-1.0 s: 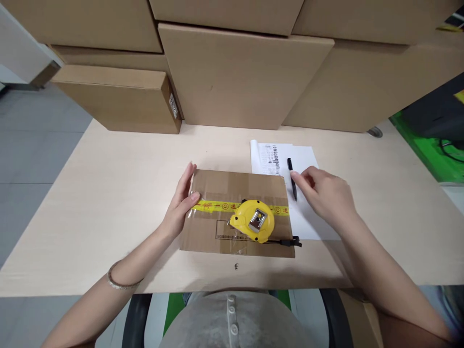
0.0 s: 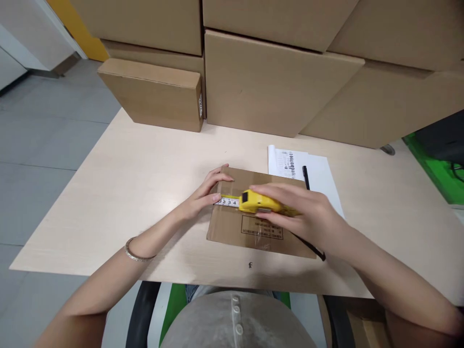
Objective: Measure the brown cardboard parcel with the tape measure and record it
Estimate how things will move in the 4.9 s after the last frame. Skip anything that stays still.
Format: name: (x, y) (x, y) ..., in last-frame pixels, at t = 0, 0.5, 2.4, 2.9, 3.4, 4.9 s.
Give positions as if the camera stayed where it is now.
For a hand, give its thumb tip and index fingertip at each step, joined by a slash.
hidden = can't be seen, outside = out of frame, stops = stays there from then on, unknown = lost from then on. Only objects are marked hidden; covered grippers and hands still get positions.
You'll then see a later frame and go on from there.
brown SF Express cardboard parcel: (262, 211) (261, 209) (262, 212) (278, 201) (278, 220) (274, 206)
yellow tape measure: (261, 203) (338, 215) (348, 206) (378, 248) (240, 194) (381, 221)
left hand: (220, 196)/(232, 182) (219, 198)/(231, 180) (204, 162)/(232, 161) (223, 207)/(227, 176) (214, 193)/(228, 188) (219, 190)/(222, 181)
right hand: (263, 213)/(248, 191) (338, 227)/(340, 203) (348, 198)/(332, 211) (365, 248)/(357, 222) (236, 206)/(212, 186) (345, 225)/(363, 206)

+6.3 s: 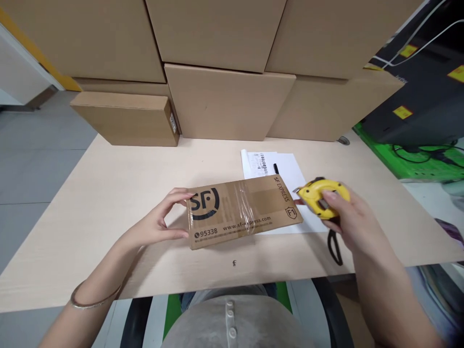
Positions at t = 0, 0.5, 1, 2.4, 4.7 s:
brown SF Express cardboard parcel: (244, 210) (240, 206) (238, 209) (239, 209) (229, 215)
yellow tape measure: (324, 197) (266, 149) (229, 170) (241, 174) (260, 208)
black pen: (276, 169) (276, 169) hidden hidden (286, 172)
left hand: (188, 235)/(192, 194) (248, 263)/(243, 233) (187, 161)/(215, 159) (209, 172)/(223, 165) (198, 201)/(197, 192)
right hand: (317, 189)/(317, 194) (264, 136)/(260, 147) (221, 182)/(213, 159) (237, 189)/(230, 160) (280, 175)/(286, 187)

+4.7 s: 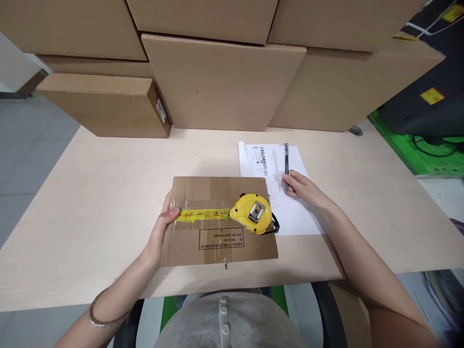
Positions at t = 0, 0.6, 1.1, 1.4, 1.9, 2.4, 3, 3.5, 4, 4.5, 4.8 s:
black pen: (286, 168) (306, 176) (305, 174) (304, 174) (305, 174) (305, 174) (307, 173) (306, 173) (308, 173) (307, 171) (281, 168)
left hand: (183, 205)/(185, 192) (185, 205)/(182, 201) (184, 205)/(183, 195) (183, 206)/(183, 198) (185, 205)/(184, 195) (184, 204)/(184, 195) (183, 205)/(182, 202) (182, 205)/(177, 211) (183, 206)/(178, 210) (184, 205)/(184, 190) (183, 204)/(181, 185)
right hand: (279, 172)/(286, 184) (269, 181)/(282, 183) (268, 180)/(283, 184) (268, 181)/(283, 185) (268, 181)/(285, 185) (268, 181)/(285, 184) (269, 181)/(286, 184) (271, 181)/(286, 185) stops

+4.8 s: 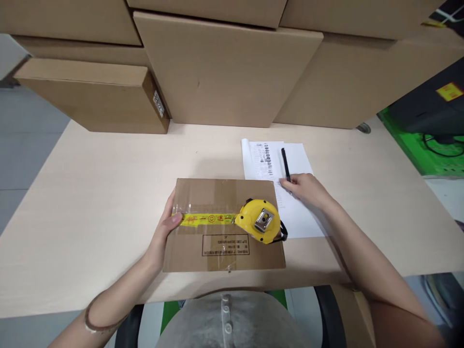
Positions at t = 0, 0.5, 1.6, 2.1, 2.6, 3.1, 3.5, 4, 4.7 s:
brown SF Express cardboard parcel: (225, 223) (224, 223) (223, 222) (224, 222) (226, 222) (229, 223) (226, 229) (236, 216) (233, 223)
yellow tape measure: (260, 220) (252, 222) (304, 217) (307, 221) (281, 226) (218, 226) (308, 216) (363, 262) (213, 219)
black pen: (286, 167) (269, 187) stops
left hand: (184, 208)/(181, 185) (157, 199)/(190, 194) (178, 222)/(189, 197) (176, 219)/(188, 196) (175, 219)/(188, 195) (157, 192)/(181, 175) (154, 191)/(193, 186) (175, 237)/(182, 190) (164, 214)/(180, 199)
right hand: (278, 179)/(292, 190) (244, 239)/(252, 205) (299, 230)/(303, 206) (302, 231)/(302, 211) (270, 234)/(263, 217) (208, 243)/(214, 216) (306, 209)/(302, 222) (342, 258)/(336, 228) (212, 228)/(185, 204)

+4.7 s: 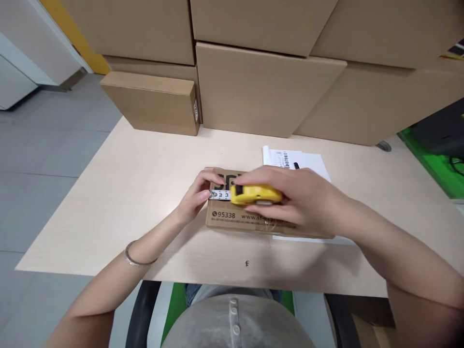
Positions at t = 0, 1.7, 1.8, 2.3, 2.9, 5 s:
brown SF Express cardboard parcel: (265, 208) (256, 212) (265, 214) (270, 218) (268, 214) (253, 217)
yellow tape measure: (257, 195) (334, 173) (317, 167) (283, 168) (321, 172) (286, 218)
left hand: (209, 192)/(217, 185) (215, 245)/(230, 223) (238, 277)/(259, 241) (215, 160)/(248, 156) (241, 170)/(252, 166) (221, 202)/(210, 183)
right hand: (250, 206)/(230, 184) (334, 169)/(322, 164) (316, 160)/(303, 158) (269, 182)/(269, 154) (307, 186)/(303, 166) (286, 209)/(289, 195)

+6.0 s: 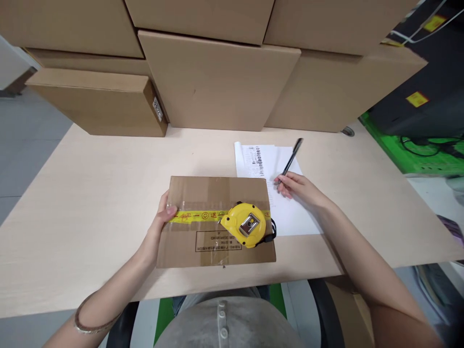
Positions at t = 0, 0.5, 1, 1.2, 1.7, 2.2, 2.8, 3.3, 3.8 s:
black pen: (290, 161) (298, 170) (297, 172) (297, 171) (298, 171) stops
right hand: (277, 176)/(276, 185) (265, 182)/(277, 183) (265, 182)/(279, 185) (264, 182)/(279, 185) (264, 181)/(280, 185) (265, 182)/(281, 185) (267, 183)/(282, 185) stops

